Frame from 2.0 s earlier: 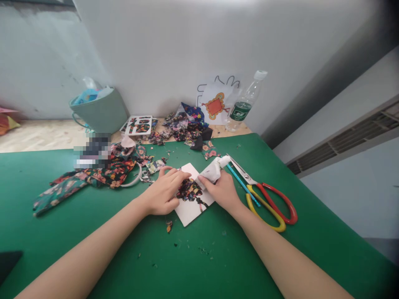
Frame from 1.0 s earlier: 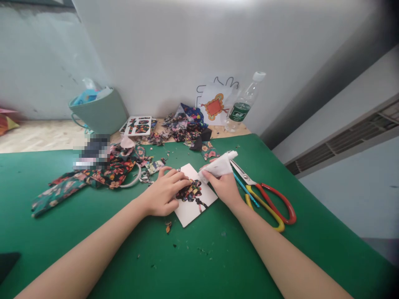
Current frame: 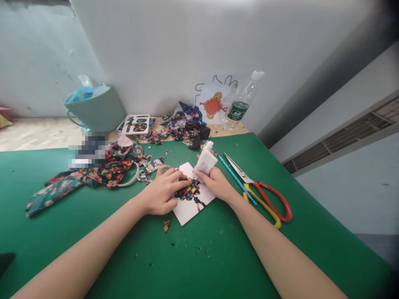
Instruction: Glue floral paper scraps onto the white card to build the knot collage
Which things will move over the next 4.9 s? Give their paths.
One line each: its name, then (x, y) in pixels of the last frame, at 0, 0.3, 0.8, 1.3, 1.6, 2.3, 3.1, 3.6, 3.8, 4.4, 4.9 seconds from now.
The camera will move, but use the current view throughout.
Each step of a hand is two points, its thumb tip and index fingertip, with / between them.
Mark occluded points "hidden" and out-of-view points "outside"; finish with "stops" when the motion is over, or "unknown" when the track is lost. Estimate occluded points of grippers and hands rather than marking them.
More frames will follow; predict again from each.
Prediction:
white card with floral knot collage: (189, 194) (189, 194) (189, 194) (189, 194) (189, 194) (189, 194) (189, 194) (188, 193) (188, 191) (195, 157) (193, 159)
white glue tube: (205, 160) (205, 160) (202, 160) (203, 160) (206, 161) (208, 165) (214, 164) (216, 167) (216, 169) (239, 170) (238, 172)
left hand: (174, 200)/(194, 184) (174, 200)/(194, 184) (173, 201)/(194, 184) (173, 201)/(194, 184) (173, 201)/(194, 184) (172, 200)/(190, 181) (174, 191)/(183, 173) (184, 214)/(171, 169) (186, 224)/(172, 173) (169, 199)/(164, 165) (175, 208)/(186, 175)
right hand: (197, 171)/(193, 170) (197, 171)/(193, 169) (195, 171)/(191, 169) (196, 170)/(191, 161) (198, 172)/(197, 164) (198, 174)/(203, 172) (202, 168)/(204, 167) (207, 165)/(204, 161) (209, 168)/(206, 156) (218, 172)/(225, 163) (216, 172)/(226, 166)

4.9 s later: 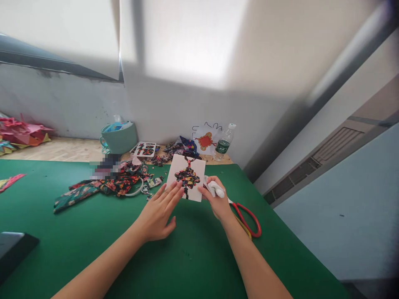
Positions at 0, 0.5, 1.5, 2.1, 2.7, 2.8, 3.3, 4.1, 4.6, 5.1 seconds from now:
white card with floral knot collage: (186, 178) (185, 177) (177, 194) (177, 198) (179, 201) (178, 201) (179, 202) (178, 203) stops
white glue tube: (215, 189) (213, 191) (208, 190) (205, 192) (201, 195) (199, 195) (197, 197) (196, 198) (196, 197) (200, 191)
left hand: (169, 213)/(180, 186) (161, 204)/(164, 185) (164, 191)/(163, 188) (163, 194)/(161, 186) (163, 199)/(165, 196) (163, 200)/(165, 194) (165, 204)/(168, 191) (164, 201)/(168, 192) (157, 198)/(163, 188) (158, 199)/(163, 187)
right hand: (201, 187)/(208, 185) (200, 189)/(207, 186) (197, 190)/(203, 187) (194, 193)/(201, 188) (195, 196)/(199, 191) (194, 197)/(198, 191) (197, 200)/(195, 194) (198, 201)/(194, 194) (193, 199)/(195, 193) (206, 197)/(195, 185)

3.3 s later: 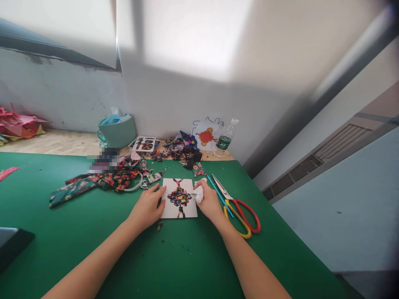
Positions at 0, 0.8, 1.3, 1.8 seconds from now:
left hand: (164, 200)/(168, 187) (163, 197)/(168, 188) (157, 194)/(163, 184) (158, 195)/(162, 182)
right hand: (197, 196)/(195, 190) (198, 197)/(194, 190) (194, 195)/(195, 189) (206, 193)/(195, 181)

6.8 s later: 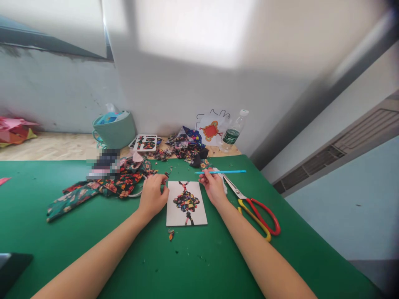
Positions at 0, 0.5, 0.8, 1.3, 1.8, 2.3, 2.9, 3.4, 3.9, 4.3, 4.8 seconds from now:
left hand: (164, 187)/(168, 181) (168, 191)/(174, 186) (170, 195)/(178, 192) (170, 195)/(178, 189) stops
right hand: (204, 170)/(205, 172) (206, 170)/(207, 171) (204, 170)/(205, 173) (201, 173)/(203, 174) (198, 175)/(203, 178) (199, 175)/(201, 176) (197, 177)/(202, 181) (196, 179)/(202, 181) stops

